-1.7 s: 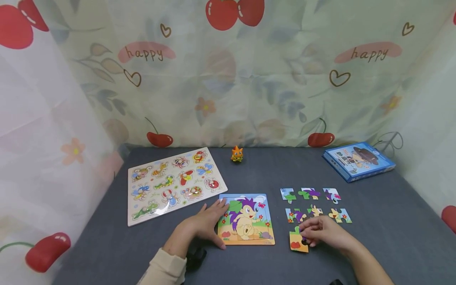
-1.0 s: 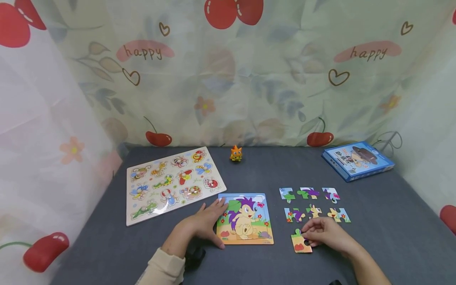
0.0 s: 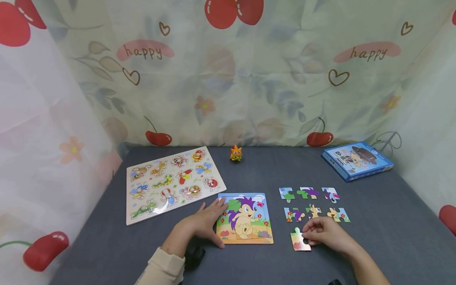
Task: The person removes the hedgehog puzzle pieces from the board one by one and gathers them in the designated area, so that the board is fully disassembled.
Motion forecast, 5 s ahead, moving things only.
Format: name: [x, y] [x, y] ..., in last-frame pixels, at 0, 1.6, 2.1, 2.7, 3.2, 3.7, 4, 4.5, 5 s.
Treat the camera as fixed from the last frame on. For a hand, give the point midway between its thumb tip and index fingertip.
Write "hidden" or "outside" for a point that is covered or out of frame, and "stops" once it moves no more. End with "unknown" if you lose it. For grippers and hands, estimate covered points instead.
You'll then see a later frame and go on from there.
right hand: [298, 231] [300, 233] [290, 227] [252, 216] [245, 222] stops

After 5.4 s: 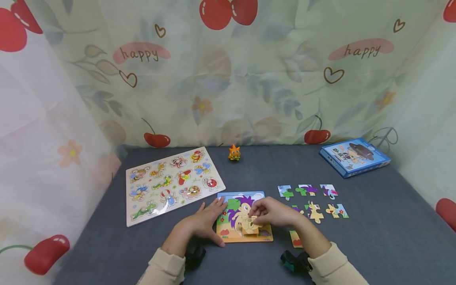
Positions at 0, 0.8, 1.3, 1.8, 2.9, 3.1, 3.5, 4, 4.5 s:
puzzle piece with cream hedgehog belly: [249, 226] [277, 222] [295, 224] [314, 228] [325, 236] stops
right hand: [251, 218] [276, 212] [294, 214] [312, 216] [323, 225] stops

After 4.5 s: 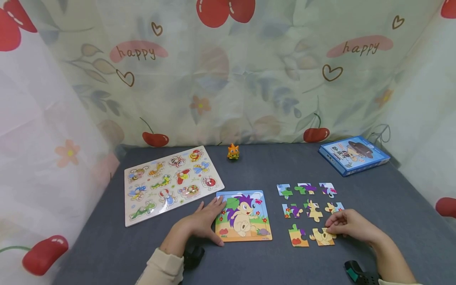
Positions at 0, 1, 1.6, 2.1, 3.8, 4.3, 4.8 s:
right hand: [322, 225] [322, 224] [282, 213] [255, 219] [253, 219] stops

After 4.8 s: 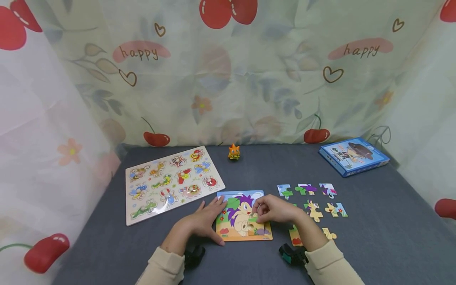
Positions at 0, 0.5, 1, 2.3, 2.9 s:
puzzle piece with grey stone: [256, 225] [257, 227] [264, 224] [313, 227] [339, 230]
right hand: [254, 216] [255, 215] [262, 214] [310, 213] [331, 215]

